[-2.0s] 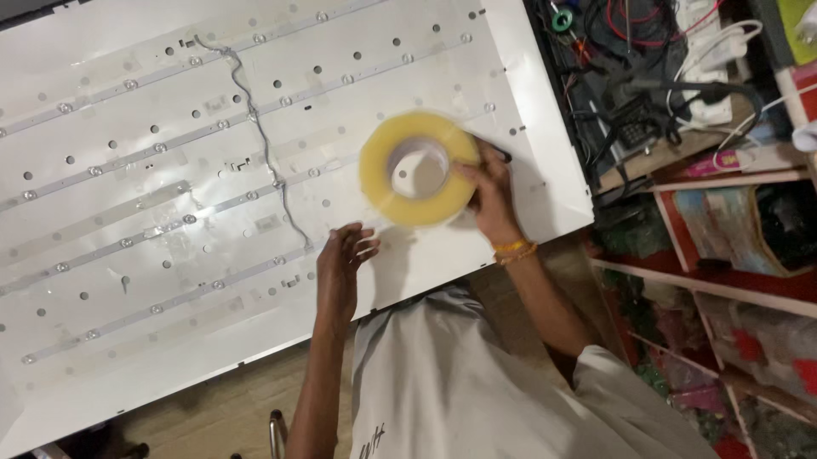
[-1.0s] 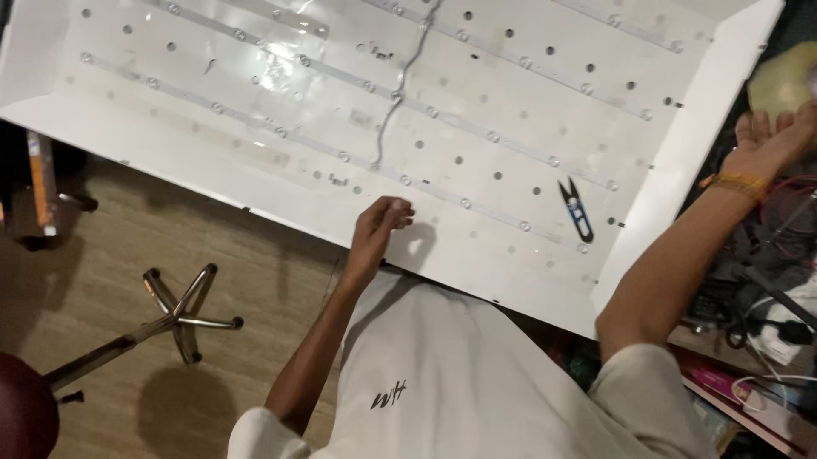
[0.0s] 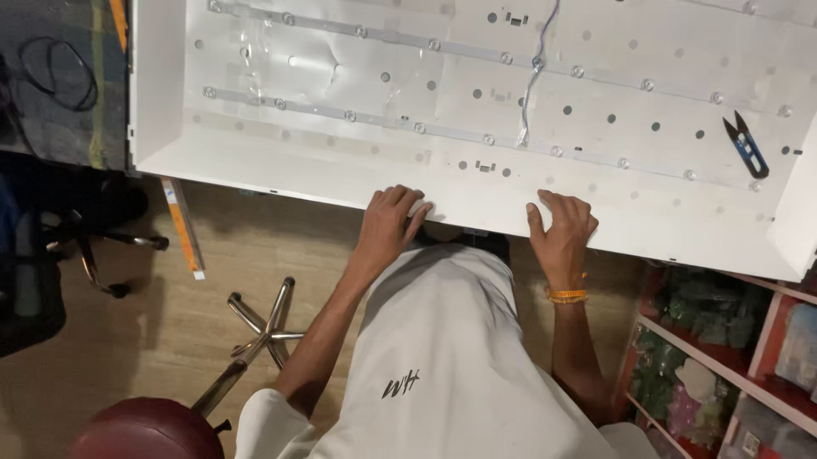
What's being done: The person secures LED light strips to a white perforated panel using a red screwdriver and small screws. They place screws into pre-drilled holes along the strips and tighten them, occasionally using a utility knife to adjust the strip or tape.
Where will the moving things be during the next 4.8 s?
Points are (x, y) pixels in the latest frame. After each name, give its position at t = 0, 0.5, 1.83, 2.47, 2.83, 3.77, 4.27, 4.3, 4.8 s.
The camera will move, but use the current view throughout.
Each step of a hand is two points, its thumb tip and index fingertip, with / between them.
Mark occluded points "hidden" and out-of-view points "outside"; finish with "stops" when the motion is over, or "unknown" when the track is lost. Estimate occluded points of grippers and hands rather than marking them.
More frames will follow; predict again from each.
bunch of small screws and white plastic pins: hidden hidden hidden hidden outside (446, 36) stops
left hand: (428, 206)/(421, 197) (418, 187)/(411, 181) unknown
right hand: (531, 207)/(542, 194) (485, 179)/(487, 165) (357, 68)/(357, 57) (339, 62)/(333, 50) (396, 87)/(392, 80) (537, 123)/(542, 112) (470, 164)/(471, 157) (471, 163)/(472, 156) (577, 180)/(583, 171)

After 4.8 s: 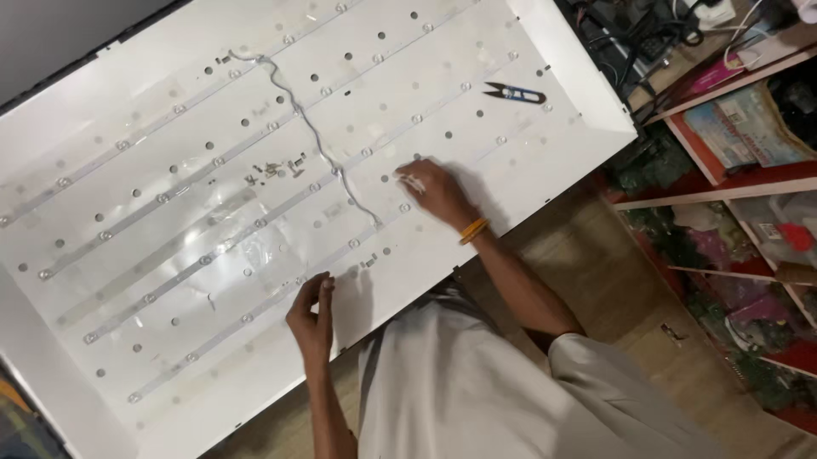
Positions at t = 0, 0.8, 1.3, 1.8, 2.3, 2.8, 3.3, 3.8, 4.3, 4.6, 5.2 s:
red-handled screwdriver: hidden hidden hidden hidden (277, 271) (273, 293) (269, 296) (297, 291) stops
small white plastic support pin: hidden hidden hidden hidden (255, 203) (259, 205) (259, 199) (209, 223) (210, 194) (200, 201) (194, 210)
left hand: (323, 281)/(322, 274) (350, 249)/(349, 250) (355, 248)/(353, 245) (343, 253)/(339, 246) (262, 300)/(265, 293) (253, 309)/(253, 300) (253, 317)/(249, 306) (211, 260)/(200, 250) (227, 228)/(199, 212) (225, 228)/(205, 219) (200, 214)/(189, 207)
right hand: (406, 179)/(402, 170) outside outside unknown

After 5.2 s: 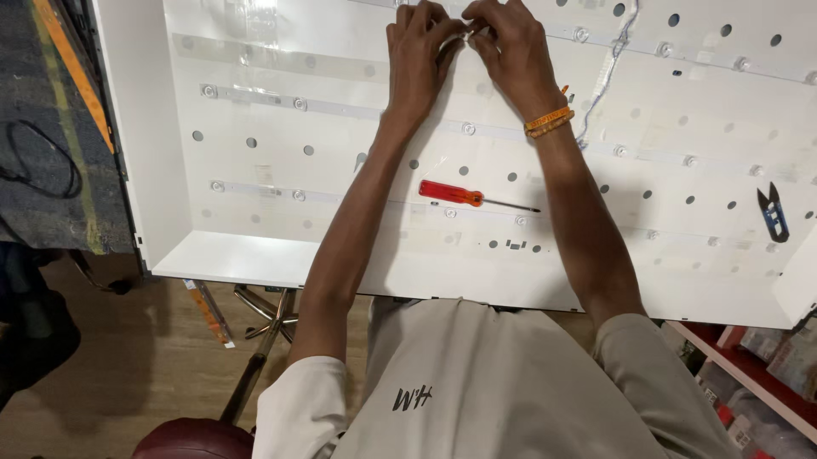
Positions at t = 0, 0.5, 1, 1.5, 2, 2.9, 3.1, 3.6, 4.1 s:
small white plastic support pin: (466, 34) (462, 41) (466, 38) (469, 45) (468, 47) (473, 50) (470, 50) (468, 49) (470, 23)
left hand: (461, 42)/(462, 25) (460, 42)/(454, 34) (460, 40)/(464, 26) (485, 43)/(473, 29) (461, 51)/(464, 44) (464, 53)/(464, 50) (464, 56)/(466, 50) (465, 58)/(473, 36) (470, 156)/(480, 150)
right hand: (475, 33)/(471, 16) (469, 45)/(473, 38) (466, 51)/(476, 35) (541, 96)/(543, 88) (514, 199)/(517, 190) (523, 214)/(529, 204) (495, 211)/(503, 197) (511, 110)/(517, 106) (482, 165)/(483, 149)

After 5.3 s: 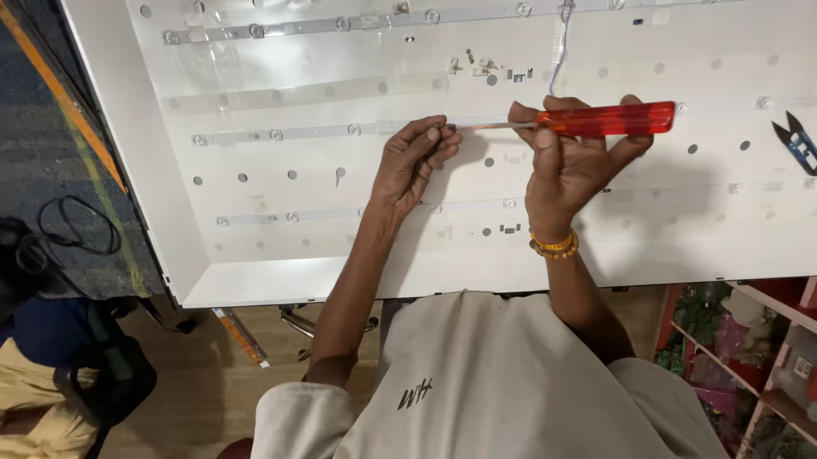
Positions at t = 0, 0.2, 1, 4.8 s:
red-handled screwdriver: (568, 122) (562, 123) (590, 91) hidden
small white plastic support pin: (401, 8) (401, 8) (401, 8) (408, 35)
small dark screw: (451, 126) (455, 127) (464, 100) hidden
left hand: (436, 133)/(444, 122) (439, 134)/(448, 123) (393, 57)/(390, 41) (409, 36)/(404, 29)
right hand: (542, 128)/(625, 108) (536, 129)/(615, 106) (564, 97)/(666, 69) unknown

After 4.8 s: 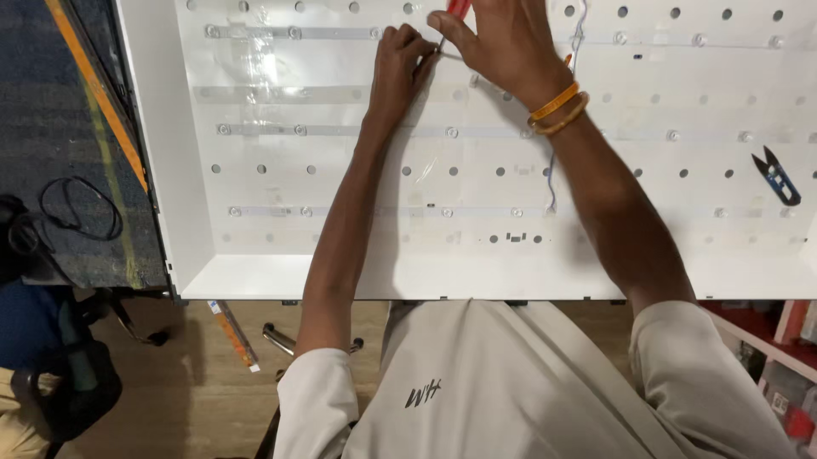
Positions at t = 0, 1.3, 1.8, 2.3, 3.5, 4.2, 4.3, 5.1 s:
red-handled screwdriver: hidden (449, 10) (444, 36) (460, 28) (538, 111) (528, 151) (537, 163) (518, 226)
small white plastic support pin: hidden hidden hidden hidden (473, 198) (444, 227) (445, 225) (429, 241)
left hand: (434, 51)/(431, 44) (434, 53)/(430, 47) (435, 54)/(429, 50) (431, 60)/(429, 52) (440, 185)/(439, 177) (432, 210)/(435, 200) (432, 210)/(433, 199) (449, 216)/(458, 210)

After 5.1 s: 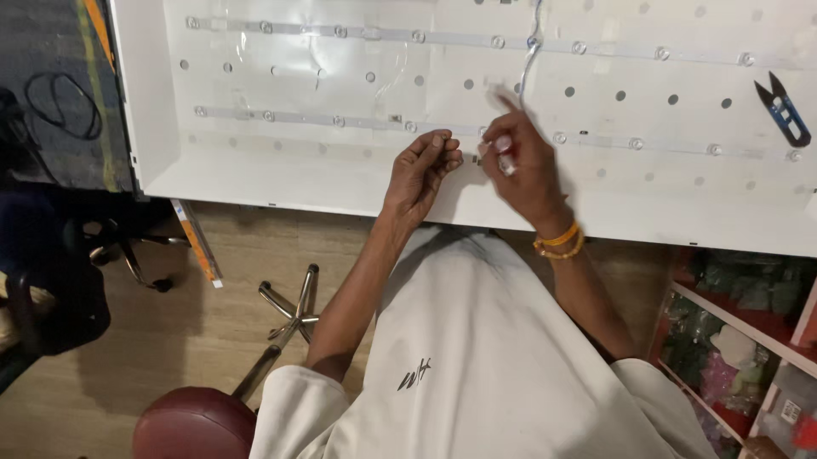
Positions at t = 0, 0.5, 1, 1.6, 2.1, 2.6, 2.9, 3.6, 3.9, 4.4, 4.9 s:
red-handled screwdriver: (506, 144) (552, 132) (548, 127) (510, 144) (505, 123) (492, 117) (487, 118) (461, 110) (452, 107) (445, 107) (451, 117)
small dark screw: (446, 138) (446, 141) (448, 144) (427, 141) (441, 121) (432, 117) (429, 118) hidden hidden hidden hidden
left hand: (436, 139)/(447, 134) (439, 141)/(449, 136) (438, 146)/(449, 141) (420, 138)/(430, 154) (431, 126)/(434, 102) (434, 125)/(433, 116) stops
right hand: (482, 145)/(493, 120) (602, 127)/(621, 99) (604, 110)/(613, 92) (511, 145)/(584, 121) (499, 126)/(557, 101) (487, 120)/(539, 90) (481, 119)/(529, 90) (444, 119)/(460, 74) (431, 113)/(447, 56) (430, 120)/(456, 58) (433, 118)/(452, 80)

